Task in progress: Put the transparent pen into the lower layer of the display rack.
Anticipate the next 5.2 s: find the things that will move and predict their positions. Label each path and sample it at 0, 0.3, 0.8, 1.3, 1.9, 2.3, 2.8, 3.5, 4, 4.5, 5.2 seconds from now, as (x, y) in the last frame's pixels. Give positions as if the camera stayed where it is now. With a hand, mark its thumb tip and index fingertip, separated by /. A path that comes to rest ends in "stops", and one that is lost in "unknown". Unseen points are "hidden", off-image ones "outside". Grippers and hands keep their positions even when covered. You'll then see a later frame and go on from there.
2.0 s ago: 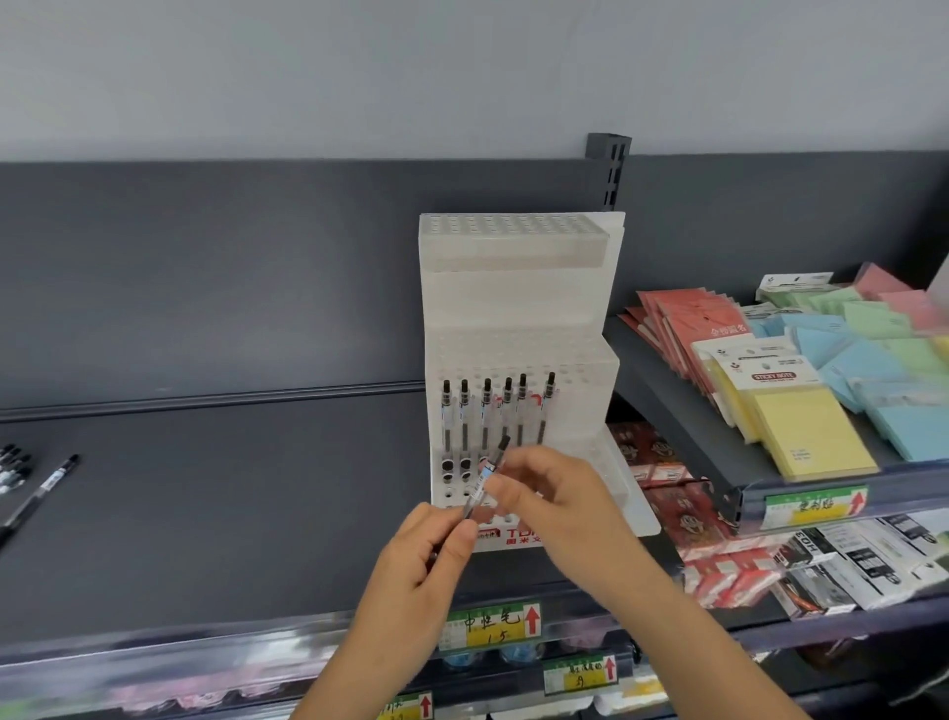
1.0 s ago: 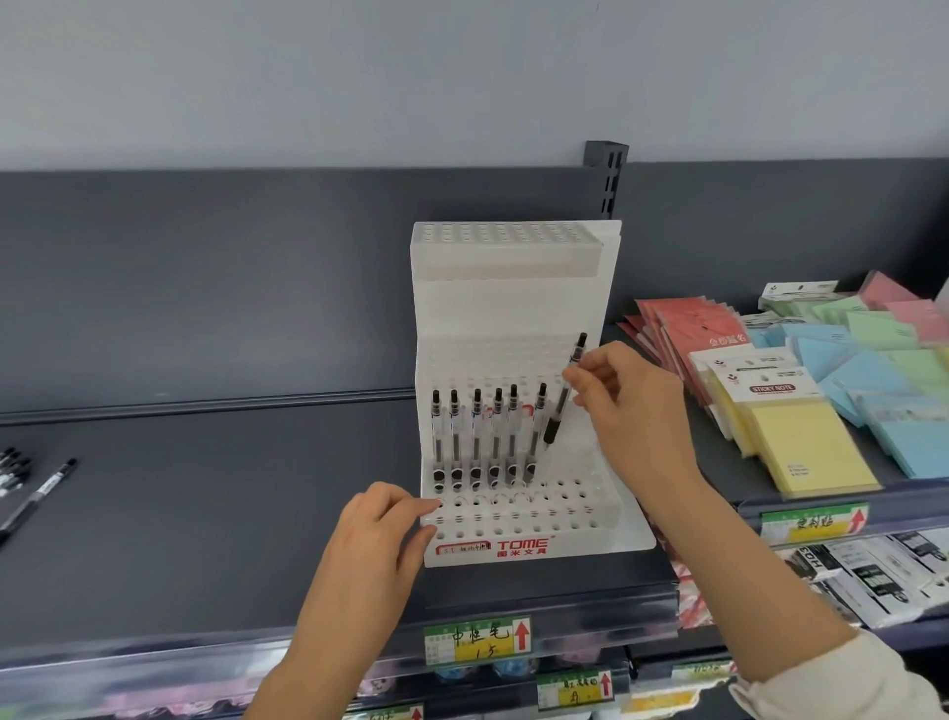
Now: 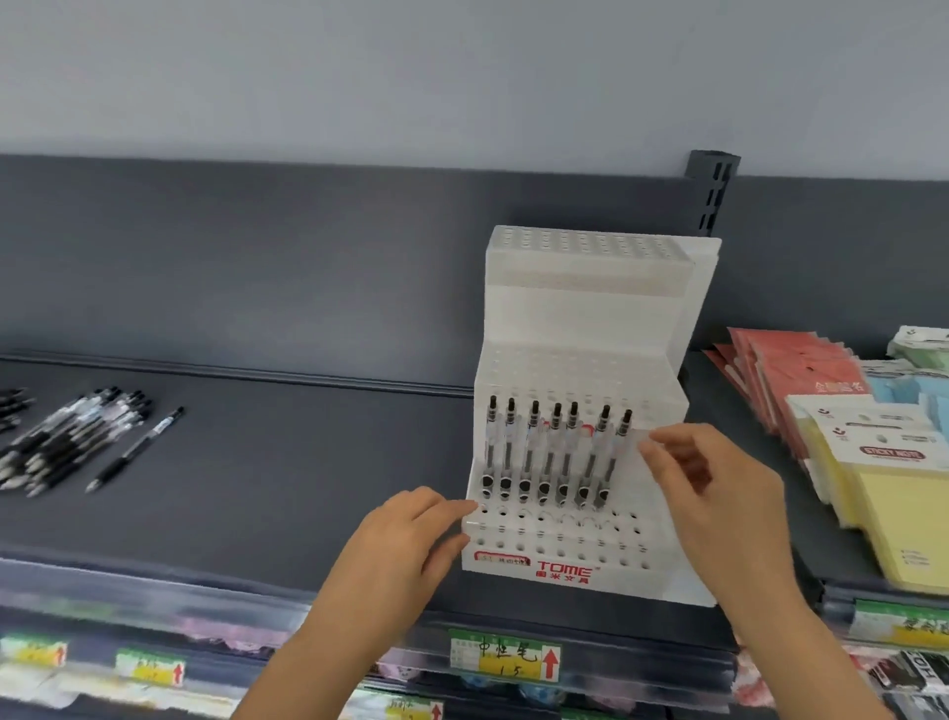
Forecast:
pile of transparent pens: (71, 439) (71, 439) (71, 439) (71, 439) (7, 422) (77, 448) (79, 446) (84, 456) (104, 436) stops
bunch of transparent pens: hidden hidden hidden hidden hidden hidden hidden (35, 412) (8, 384) (18, 409) (49, 539)
bunch of transparent pens: hidden hidden hidden hidden hidden hidden hidden (111, 424) (108, 404) (42, 410) (76, 551)
left hand: (469, 539)/(478, 509) (273, 547)/(291, 517) outside outside (10, 428)/(59, 403) (40, 435)/(78, 403) (43, 427)/(76, 396) (19, 424)/(53, 399) (18, 387)/(22, 386) (14, 430)/(32, 421) (20, 592)/(47, 584)
right hand: (640, 441)/(642, 438) (444, 451)/(438, 450) (109, 475)/(146, 447) (49, 433)/(98, 399) (83, 427)/(158, 386) (77, 426)/(154, 401) (68, 427)/(152, 426) (93, 433)/(118, 428) (106, 394)/(96, 399) (42, 400)/(34, 392) (63, 526)/(81, 503)

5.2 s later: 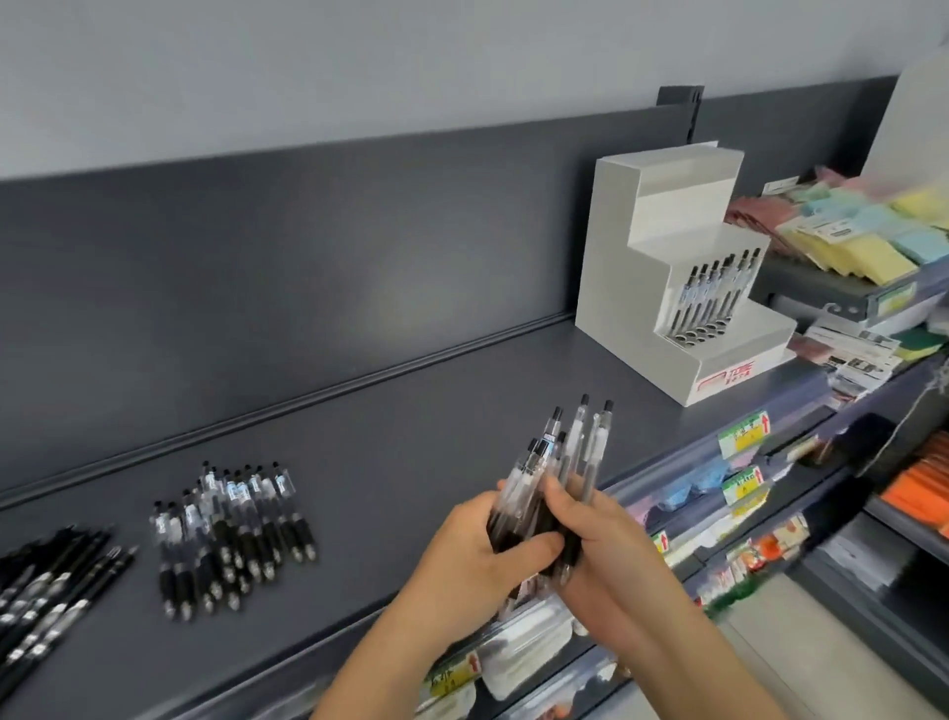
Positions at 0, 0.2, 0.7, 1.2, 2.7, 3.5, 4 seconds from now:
bunch of transparent pens: (517, 502) (631, 495) (715, 443) (637, 324) (692, 314) (685, 309) (684, 312)
bunch of transparent pens: (577, 478) (695, 480) (783, 422) (819, 283) hidden hidden hidden
transparent pen with black grip: hidden hidden hidden hidden (770, 259) (790, 239) (775, 253)
left hand: (561, 533)/(553, 528) (673, 520)/(653, 535) (744, 463)/(729, 486) (660, 326)/(643, 348) (712, 318)/(708, 338) stops
right hand: (540, 475)/(511, 466) (664, 466)/(627, 463) (752, 420)/(732, 412) (796, 274)/(773, 274) (771, 257)/(772, 272) (794, 235)/(786, 230) (779, 251)/(774, 242)

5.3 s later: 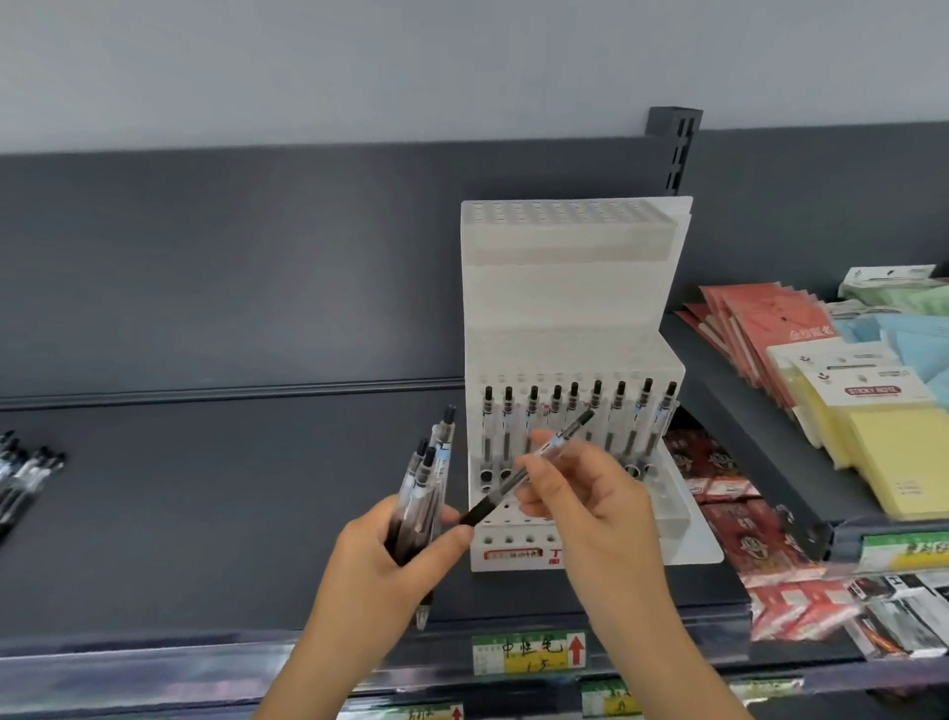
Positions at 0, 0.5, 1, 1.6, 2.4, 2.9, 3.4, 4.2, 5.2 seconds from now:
bunch of transparent pens: (420, 502) (367, 481) (350, 474) (413, 492) (357, 479) (369, 488) (382, 481) (368, 474) (409, 480)
transparent pen with black grip: (525, 469) (510, 428) (485, 445) stops
transparent pen with black grip: hidden hidden hidden (466, 461) (547, 414) (505, 448) stops
transparent pen with black grip: hidden hidden hidden hidden hidden hidden hidden (569, 406) (526, 447)
left hand: (465, 527)/(456, 525) (409, 487)/(410, 475) (398, 496)/(381, 488) (461, 524)/(453, 504) (396, 480)/(411, 495) (397, 490)/(416, 471) (415, 486)/(429, 469) (397, 478)/(424, 446) (433, 484)/(461, 464)
right hand: (528, 457)/(518, 459) (518, 420)/(505, 416) (488, 438)/(484, 432) (446, 478)/(454, 463) (548, 400)/(559, 396) (499, 435)/(501, 430) (498, 440)/(509, 437) (585, 384)/(583, 378) (528, 424)/(542, 424)

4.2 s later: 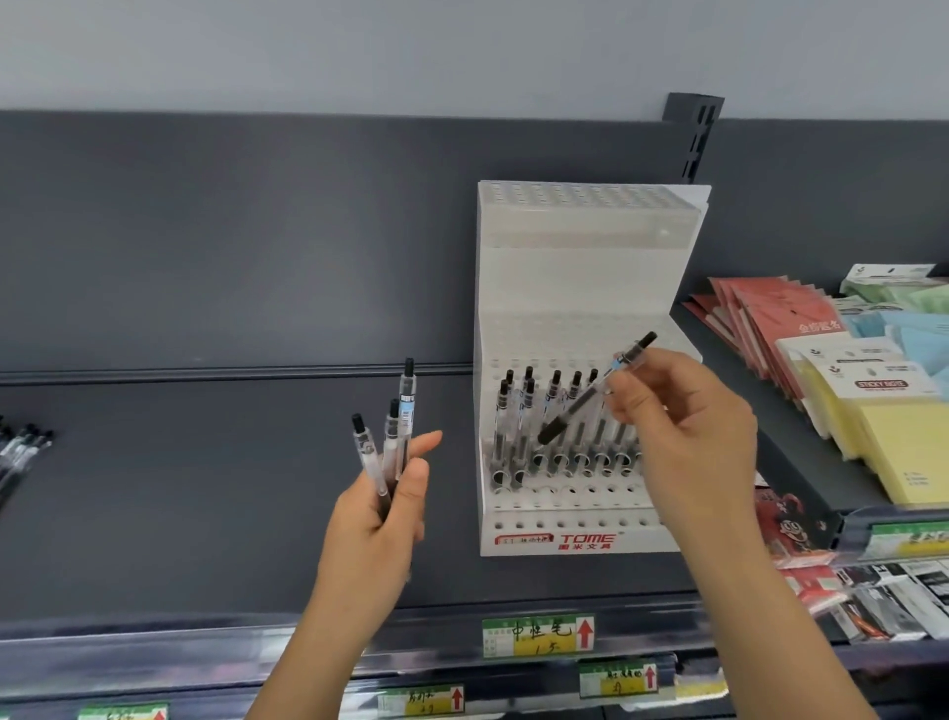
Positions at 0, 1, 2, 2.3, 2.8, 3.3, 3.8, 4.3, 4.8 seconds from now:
bunch of transparent pens: (387, 457) (428, 464) (406, 471) (406, 475) (446, 478) hidden hidden hidden hidden
transparent pen with black grip: (593, 392) (544, 433) stops
transparent pen with black grip: hidden hidden (610, 395) (569, 432) stops
transparent pen with black grip: hidden hidden hidden hidden hidden (569, 438) (630, 397) (594, 432) hidden
transparent pen with black grip: hidden hidden hidden hidden hidden (451, 476) (417, 458) (422, 446) (544, 471)
left hand: (418, 461)/(443, 429) (455, 468)/(479, 448) (438, 471)/(475, 464) (441, 477)/(472, 461) (477, 485)/(503, 465) (491, 482)/(503, 433) (456, 440)/(471, 452) (429, 449)/(437, 461) (550, 497)/(550, 486)
right hand: (611, 371)/(610, 364) (548, 410)/(560, 410) (618, 369)/(628, 369) (569, 414)/(573, 417) (565, 420)/(578, 427) (584, 424)/(574, 419) (647, 373)/(638, 366) (600, 411)/(594, 407) (552, 461)/(556, 447)

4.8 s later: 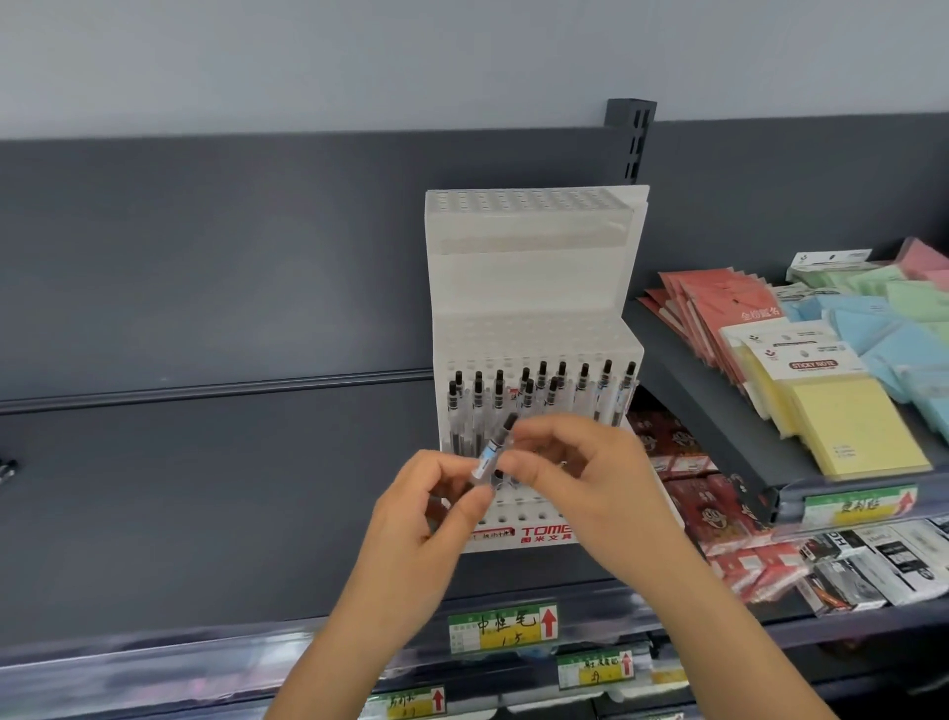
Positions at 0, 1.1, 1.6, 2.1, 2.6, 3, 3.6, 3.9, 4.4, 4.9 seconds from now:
pile of transparent pens: (7, 471) (7, 471) (7, 471) (7, 471) (7, 471) (7, 471) outside outside outside outside
transparent pen with black grip: (483, 465) (566, 426) stops
bunch of transparent pens: hidden hidden hidden hidden hidden hidden hidden hidden outside (33, 485)
left hand: (494, 490)/(495, 480) (451, 524)/(449, 505) (378, 523)/(371, 501) outside outside outside outside outside outside outside
right hand: (493, 456)/(495, 442) (565, 404)/(566, 404) (507, 452)/(512, 448) (66, 565)/(88, 517) outside outside outside/(3, 475) outside outside (14, 491)/(27, 501)

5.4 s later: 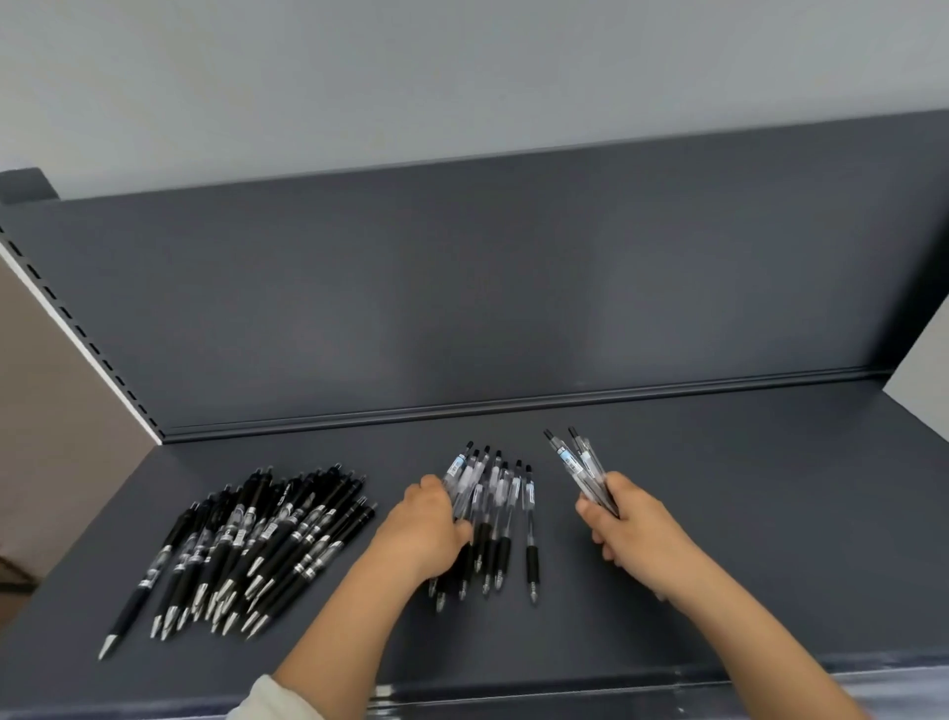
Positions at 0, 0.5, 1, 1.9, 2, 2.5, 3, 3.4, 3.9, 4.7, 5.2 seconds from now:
bunch of transparent pens: (457, 497) (463, 463) (620, 529) outside outside outside outside outside outside outside outside
bunch of transparent pens: (593, 487) (619, 482) (708, 556) hidden hidden hidden hidden hidden hidden hidden hidden
left hand: (463, 515)/(441, 487) (480, 478)/(466, 473) (669, 589)/(654, 545) outside outside outside outside outside outside outside outside
right hand: (577, 497)/(583, 506) (601, 465)/(586, 464) (678, 532)/(649, 516) outside outside outside outside outside outside outside outside

